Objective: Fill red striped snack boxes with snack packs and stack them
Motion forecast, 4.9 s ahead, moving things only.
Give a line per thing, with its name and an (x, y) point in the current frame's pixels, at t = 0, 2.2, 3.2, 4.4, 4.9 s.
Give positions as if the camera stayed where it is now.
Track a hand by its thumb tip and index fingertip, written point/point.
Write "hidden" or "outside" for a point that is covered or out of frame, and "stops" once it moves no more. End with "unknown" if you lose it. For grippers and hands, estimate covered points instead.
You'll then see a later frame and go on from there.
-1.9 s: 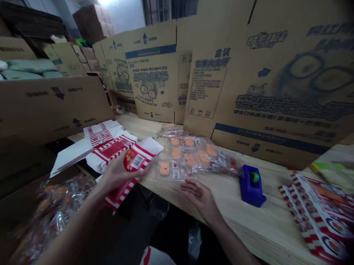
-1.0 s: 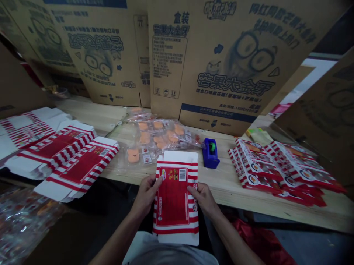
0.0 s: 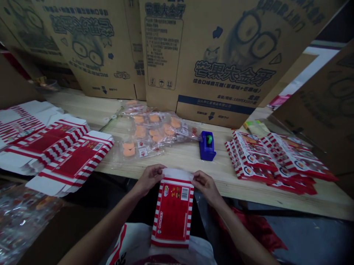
red striped snack box: (174, 209) (155, 201) (162, 186) (99, 216) (134, 193)
clear pack of orange snacks: (136, 150) (136, 150) (136, 150) (129, 155) (130, 156)
left hand: (168, 176)/(167, 171) (170, 168)/(169, 169) (145, 159)/(147, 156) (100, 238)/(96, 202) unknown
right hand: (191, 181)/(191, 179) (208, 159)/(207, 164) (182, 178)/(175, 175) (120, 146)/(120, 147) (140, 128)/(136, 130)

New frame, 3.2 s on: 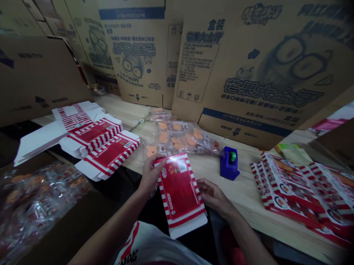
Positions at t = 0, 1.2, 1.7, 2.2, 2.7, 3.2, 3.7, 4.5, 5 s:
red striped snack box: (180, 193) (119, 207) (150, 193) (178, 181) (180, 182) (182, 183) (190, 216) (187, 223) (185, 222)
clear pack of orange snacks: (153, 151) (152, 158) (160, 158) (231, 203) (220, 195) hidden hidden hidden hidden
left hand: (169, 163)/(169, 161) (117, 227)/(118, 193) unknown
right hand: (201, 190)/(194, 186) (144, 147)/(143, 148) (173, 135)/(168, 136) (237, 183)/(234, 176) (213, 180)/(208, 176) (208, 196)/(213, 187) (211, 201)/(217, 192) (204, 198)/(204, 197) (201, 192)/(201, 193)

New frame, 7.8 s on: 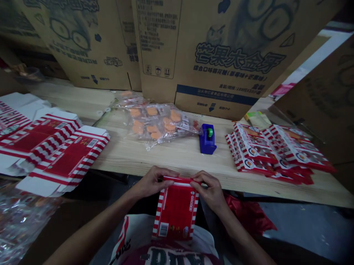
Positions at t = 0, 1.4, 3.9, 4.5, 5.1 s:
red striped snack box: (176, 209) (175, 211) hidden (257, 141) (257, 141)
red striped snack box: (67, 160) (67, 160) (57, 155) (139, 182) (147, 177)
left hand: (175, 181)/(179, 178) (175, 178)/(172, 180) (83, 152)/(64, 134) (158, 192)/(150, 158) (158, 187)/(150, 157)
right hand: (192, 182)/(195, 187) (205, 157)/(205, 161) unknown

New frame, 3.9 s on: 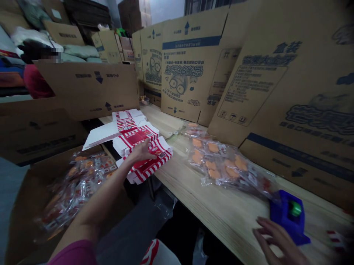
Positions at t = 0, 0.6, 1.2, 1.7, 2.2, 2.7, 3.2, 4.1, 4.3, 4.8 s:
red striped snack box: (150, 157) (195, 217) (205, 217) (237, 242) (242, 232) (233, 264) outside outside outside outside
left hand: (158, 159)/(153, 142) (202, 240)/(204, 194) (206, 236)/(207, 194) (226, 236)/(217, 201) (220, 231)/(218, 233) (217, 226)/(215, 199) (220, 219)/(217, 210) (222, 226)/(218, 228) (220, 230)/(217, 231) (228, 231)/(224, 228)

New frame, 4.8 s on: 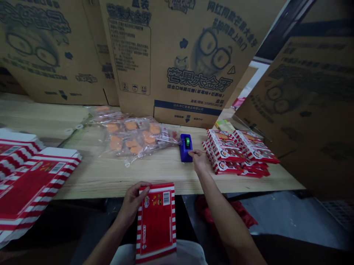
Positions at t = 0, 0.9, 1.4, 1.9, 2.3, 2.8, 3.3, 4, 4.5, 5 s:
red striped snack box: (157, 222) (135, 220) (144, 229) (150, 192) (140, 183) (138, 186) (136, 188) (139, 185) (139, 188) (139, 189)
clear pack of orange snacks: (159, 131) (159, 131) (159, 131) (159, 131) (159, 131) (159, 130) (148, 131) (184, 176) (182, 182) (180, 182)
left hand: (151, 188)/(151, 187) (155, 181)/(154, 182) (157, 198)/(159, 196) unknown
right hand: (189, 148)/(189, 151) (162, 183)/(167, 185) (166, 205)/(154, 203) (155, 179)/(151, 178) (151, 167)/(151, 167) (158, 123)/(159, 124) (150, 117)/(148, 118) (188, 163)/(181, 155) (168, 175)/(161, 172) (187, 166)/(185, 161)

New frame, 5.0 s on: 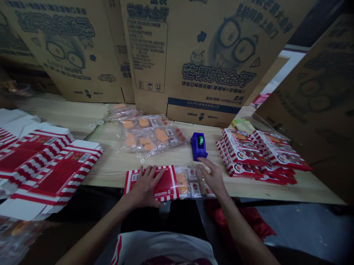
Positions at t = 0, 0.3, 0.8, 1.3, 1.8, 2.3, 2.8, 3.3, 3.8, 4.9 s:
red striped snack box: (152, 184) (154, 184) (171, 194) (172, 217) (170, 219) (169, 223) (170, 221) (170, 222) (169, 219) (169, 222)
left hand: (159, 206)/(164, 171) (161, 204)/(165, 170) (169, 189)/(155, 163) (166, 198)/(164, 188) (163, 190)/(159, 179) (163, 191)/(164, 191) (163, 189)/(162, 188) (164, 188)/(163, 191) (163, 188)/(162, 189) (168, 194)/(165, 188)
right hand: (200, 166)/(197, 161) (203, 179)/(201, 173) (183, 183)/(192, 179) (186, 192)/(185, 187) (181, 187)/(182, 185) (180, 190)/(181, 191) (178, 186)/(183, 189) (179, 190)/(183, 191) (180, 188)/(181, 185) (178, 190)/(183, 190)

